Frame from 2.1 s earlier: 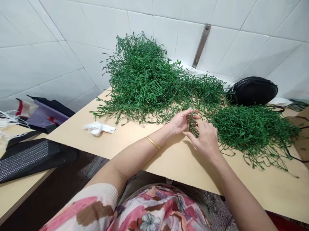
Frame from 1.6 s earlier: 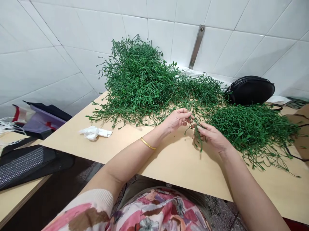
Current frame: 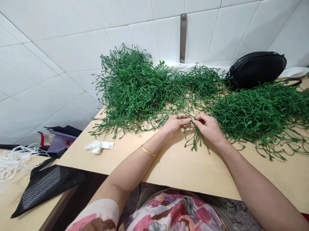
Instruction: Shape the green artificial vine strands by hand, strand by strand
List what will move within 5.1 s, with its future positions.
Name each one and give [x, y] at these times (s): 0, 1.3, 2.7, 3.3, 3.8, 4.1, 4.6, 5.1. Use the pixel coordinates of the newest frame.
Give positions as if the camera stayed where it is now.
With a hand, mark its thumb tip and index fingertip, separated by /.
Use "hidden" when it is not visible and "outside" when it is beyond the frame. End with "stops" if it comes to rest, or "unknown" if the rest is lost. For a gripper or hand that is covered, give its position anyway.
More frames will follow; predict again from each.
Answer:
small bunch of green vine strands: [195, 133] [193, 130] [191, 125] [188, 124] [182, 123] [195, 131] [189, 129] [191, 129]
left hand: [192, 121]/[189, 120] [189, 121]/[187, 119] [190, 118]/[187, 123] [189, 118]/[186, 126] [189, 116]/[185, 121] [185, 114]/[185, 121] [182, 112]/[182, 115] [184, 112]/[184, 116]
right hand: [193, 121]/[196, 125] [195, 123]/[189, 122] [190, 124]/[189, 127] [190, 125]/[189, 128] [184, 134]/[187, 141] [208, 111]/[207, 115] [209, 110]/[205, 110] [233, 101]/[234, 100]

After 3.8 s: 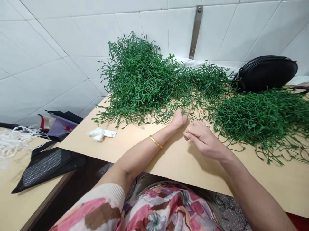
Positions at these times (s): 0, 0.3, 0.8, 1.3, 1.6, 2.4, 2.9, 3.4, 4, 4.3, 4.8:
small bunch of green vine strands: [186, 119] [197, 128] [192, 127] [194, 127] [192, 126] [197, 125] [196, 124] [191, 123] [190, 119] [191, 121] [191, 122]
left hand: [193, 113]/[189, 118] [189, 111]/[189, 118] [187, 109]/[187, 112] [189, 109]/[189, 113] [189, 105]/[189, 112] [194, 117]/[192, 120] [193, 117]/[195, 118] [196, 115]/[195, 120] [191, 112]/[191, 114] [195, 118]/[193, 116] [195, 115]/[191, 117]
right hand: [188, 130]/[190, 138] [214, 110]/[213, 113] [214, 109]/[211, 109] [240, 103]/[240, 101] [193, 121]/[194, 121] [199, 117]/[199, 121] [198, 118]/[195, 119] [196, 122]/[192, 123] [189, 121]/[188, 121] [190, 118]/[191, 123] [190, 120]/[192, 127]

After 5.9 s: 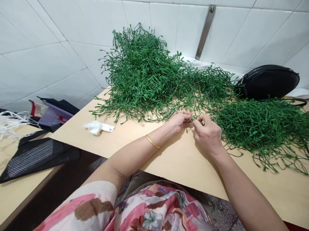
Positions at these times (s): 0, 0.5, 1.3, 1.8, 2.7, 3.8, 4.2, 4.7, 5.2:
small bunch of green vine strands: [191, 121] [191, 122] [191, 120] [189, 123] [199, 123] [192, 125] [196, 123] [193, 124] [196, 126]
left hand: [191, 118]/[191, 114] [192, 119]/[194, 114] [192, 122]/[191, 114] [192, 117]/[189, 112] [194, 119]/[194, 116] [194, 118]/[194, 117] [195, 120]/[194, 119] [195, 117]/[193, 117] [199, 120]/[194, 120]
right hand: [196, 125]/[194, 126] [200, 124]/[195, 121] [192, 125]/[192, 125] [198, 130]/[196, 133] [206, 118]/[202, 116] [197, 124]/[195, 120] [196, 124]/[197, 125] [196, 126]/[197, 127] [198, 126]/[200, 127]

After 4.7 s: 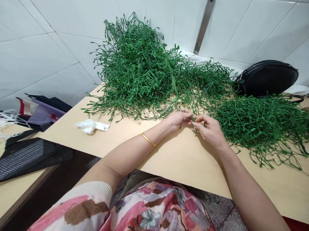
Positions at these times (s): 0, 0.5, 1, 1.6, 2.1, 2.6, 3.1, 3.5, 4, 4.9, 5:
small bunch of green vine strands: [191, 122] [194, 123] [193, 123] [193, 124] [183, 119] [194, 120] [195, 124] [198, 125] [193, 122] [197, 121] [197, 121]
left hand: [193, 115]/[191, 114] [198, 117]/[192, 117] [192, 121]/[192, 116] [194, 116]/[192, 117] [189, 109]/[186, 110] [195, 114]/[192, 115] [197, 117]/[195, 115] [200, 117]/[197, 117] [195, 116]/[192, 115] [192, 116]/[193, 114] [192, 116]/[193, 114]
right hand: [194, 123]/[196, 124] [196, 123]/[198, 125] [198, 122]/[195, 123] [195, 121]/[193, 123] [189, 129]/[193, 137] [192, 120]/[193, 120] [194, 123]/[198, 126] [195, 121]/[196, 125] [193, 126]/[192, 130] [229, 107]/[227, 107] [208, 113]/[206, 115]

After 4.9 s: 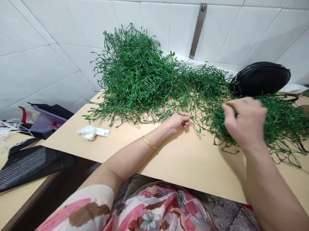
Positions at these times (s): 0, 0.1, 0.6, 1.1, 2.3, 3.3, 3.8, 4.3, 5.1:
small bunch of green vine strands: [195, 123] [195, 123] [191, 127] [191, 129] [193, 125] [192, 123] [201, 125] [212, 125] [202, 133]
left hand: [190, 119]/[191, 116] [190, 119]/[191, 116] [193, 124]/[191, 122] [196, 128]/[194, 127] [193, 127]/[191, 126] [194, 137]/[195, 137] [201, 137]/[196, 138] [197, 114]/[196, 117] [192, 116]/[190, 118]
right hand: [224, 109]/[223, 108] [205, 115]/[203, 117] [195, 123]/[196, 124] [197, 124]/[198, 131] [192, 128]/[194, 133] [251, 98]/[257, 92] [198, 114]/[198, 115] [206, 114]/[204, 111] [200, 115]/[199, 120]

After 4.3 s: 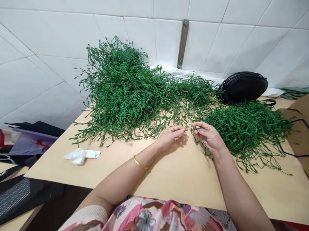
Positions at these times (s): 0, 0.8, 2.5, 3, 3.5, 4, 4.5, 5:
small bunch of green vine strands: [201, 139] [192, 147] hidden hidden hidden hidden hidden hidden
green artificial vine strand: hidden hidden hidden [187, 118] [186, 92] [194, 134] [186, 139] [222, 121]
left hand: [186, 130]/[187, 131] [183, 131]/[181, 132] [170, 118]/[169, 122] [176, 133]/[179, 130] [181, 134]/[178, 127] [178, 133]/[179, 136] [189, 140]/[188, 137] [177, 122]/[177, 122]
right hand: [195, 129]/[193, 126] [190, 129]/[190, 133] unknown

